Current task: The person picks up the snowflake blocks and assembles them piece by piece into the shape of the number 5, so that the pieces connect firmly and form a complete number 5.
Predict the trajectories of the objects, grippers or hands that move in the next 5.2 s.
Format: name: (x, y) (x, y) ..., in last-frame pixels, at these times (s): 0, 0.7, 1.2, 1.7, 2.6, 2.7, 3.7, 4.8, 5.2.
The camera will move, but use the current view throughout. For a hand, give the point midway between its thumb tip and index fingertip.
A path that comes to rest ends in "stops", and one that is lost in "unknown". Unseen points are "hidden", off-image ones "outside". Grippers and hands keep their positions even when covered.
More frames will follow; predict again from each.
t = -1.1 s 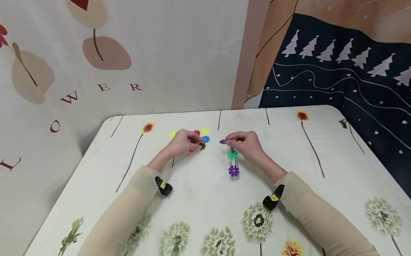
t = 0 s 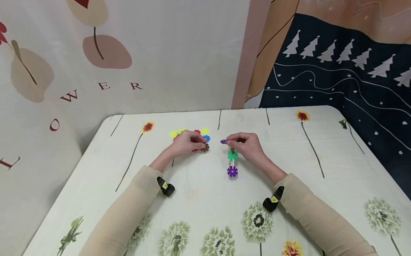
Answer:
brown snowflake block: (205, 147) (213, 143) (215, 145) (216, 144) (217, 143) (217, 143) (218, 143) stops
left hand: (200, 145) (207, 142) (209, 143) (209, 142) (209, 142) (209, 142) (202, 132) (199, 139) (201, 142)
right hand: (222, 141) (219, 143) (218, 145) (218, 145) (217, 141) (216, 142) (213, 145) (217, 144) (217, 145)

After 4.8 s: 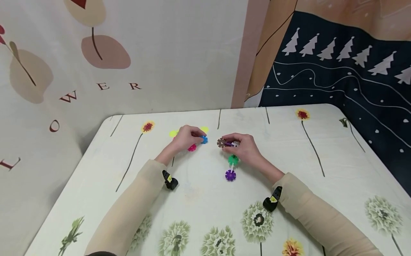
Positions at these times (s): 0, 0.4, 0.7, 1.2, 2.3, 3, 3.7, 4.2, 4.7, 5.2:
brown snowflake block: (221, 143) (221, 143) (220, 144) (219, 146) (219, 145) (220, 146) (221, 151) (224, 152) hidden hidden
blue snowflake block: (204, 140) (208, 143) (211, 144) (214, 144) (214, 144) (216, 144) stops
left hand: (199, 138) (201, 141) (204, 143) (207, 145) (206, 145) (208, 145) (208, 149) (198, 135) (199, 128) (198, 129)

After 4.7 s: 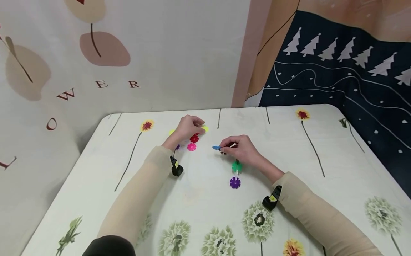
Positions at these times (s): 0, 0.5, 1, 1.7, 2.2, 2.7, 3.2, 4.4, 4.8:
blue snowflake block: (216, 148) (218, 146) (218, 147) (218, 147) (219, 148) (219, 150) (219, 147) (228, 150) (231, 150)
yellow snowflake block: (205, 129) (203, 128) (204, 138) (211, 147) (211, 147) (212, 151) (212, 146) (222, 146) (225, 145)
left hand: (199, 127) (198, 128) (199, 136) (206, 145) (207, 145) (208, 148) (206, 143) (200, 139) (183, 142)
right hand: (215, 149) (217, 148) (216, 148) (216, 149) (216, 149) (216, 152) (216, 148) (218, 143) (222, 142)

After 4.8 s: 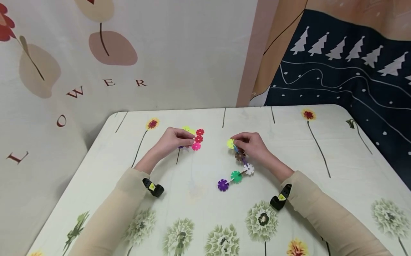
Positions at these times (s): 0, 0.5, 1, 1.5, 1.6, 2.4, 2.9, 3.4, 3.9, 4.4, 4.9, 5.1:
snowflake block assembly: (243, 170) (236, 165) (236, 166) (236, 166) (236, 166) (236, 166) (236, 166) (235, 166) (232, 166) stops
purple snowflake block: (245, 162) (240, 162) (240, 161) (241, 163) (241, 163) (241, 164) (240, 164) (239, 164) (236, 165) stops
pink snowflake block: (196, 146) (196, 146) (197, 146) (196, 146) (196, 146) (217, 144) (225, 142) stops
left hand: (188, 140) (190, 144) (190, 146) (190, 145) (191, 144) (210, 142) (216, 142) (218, 142) (218, 146) stops

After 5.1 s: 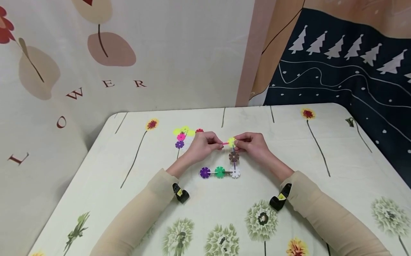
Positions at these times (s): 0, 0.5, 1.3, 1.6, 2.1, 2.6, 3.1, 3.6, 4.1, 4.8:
left hand: (217, 146) (217, 146) (219, 144) (218, 144) (216, 142) (214, 142) (186, 139) (181, 148) (181, 150) (193, 149)

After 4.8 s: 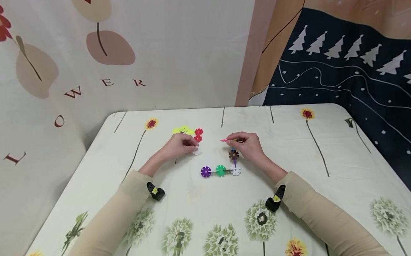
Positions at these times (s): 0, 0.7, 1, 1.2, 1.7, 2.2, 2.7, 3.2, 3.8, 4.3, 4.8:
white snowflake block: (196, 151) (214, 142) (214, 142) (214, 142) (214, 142) (216, 144) (216, 144) (216, 146) (216, 146) (214, 147) (218, 146)
left hand: (192, 149) (208, 140) (208, 140) (208, 140) (207, 141) (209, 142) (210, 143) (210, 144) (209, 144) (207, 146) (198, 142)
right hand: (222, 141) (220, 141) (219, 141) (219, 142) (220, 142) (220, 144) (220, 144) (219, 146) (218, 146) (211, 147) (214, 146)

